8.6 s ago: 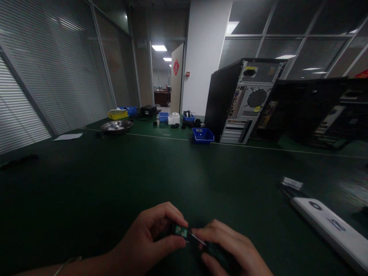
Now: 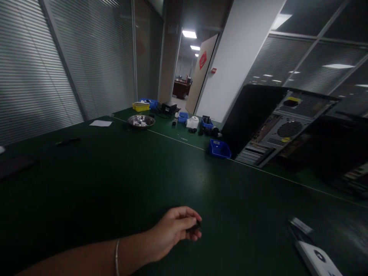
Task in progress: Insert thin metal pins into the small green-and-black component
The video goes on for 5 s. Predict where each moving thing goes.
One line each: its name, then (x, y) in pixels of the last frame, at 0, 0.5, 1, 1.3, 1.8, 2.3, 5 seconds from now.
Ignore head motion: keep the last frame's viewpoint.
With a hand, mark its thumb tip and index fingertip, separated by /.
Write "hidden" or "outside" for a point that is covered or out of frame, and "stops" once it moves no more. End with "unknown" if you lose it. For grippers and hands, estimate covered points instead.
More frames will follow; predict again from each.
small green-and-black component: (195, 226) (185, 229) (195, 235) (195, 232) (200, 232) (200, 243) (198, 241)
small screwdriver with dark green handle: hidden hidden outside (228, 248) (234, 247) (235, 245) hidden
left hand: (197, 221)/(200, 221) (189, 225)/(194, 223) (194, 237)/(200, 218) (198, 234)/(199, 218) (204, 241)/(203, 229) (205, 262)/(203, 241) (202, 256)/(207, 241)

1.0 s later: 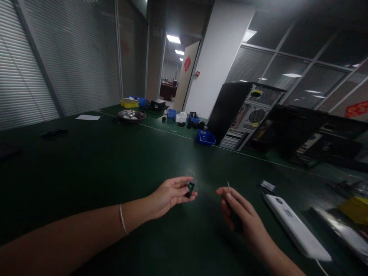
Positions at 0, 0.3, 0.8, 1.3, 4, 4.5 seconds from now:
small screwdriver with dark green handle: (233, 208) (215, 194) (220, 194) (220, 192) hidden (209, 205)
left hand: (189, 189)/(193, 178) (192, 186)/(193, 177) (197, 193)/(196, 187) (199, 203)/(197, 192) (197, 203)/(199, 194) (197, 196)/(198, 191)
right hand: (227, 196)/(220, 196) (215, 188)/(212, 191) (217, 196)/(214, 194) (218, 193)/(216, 192) unknown

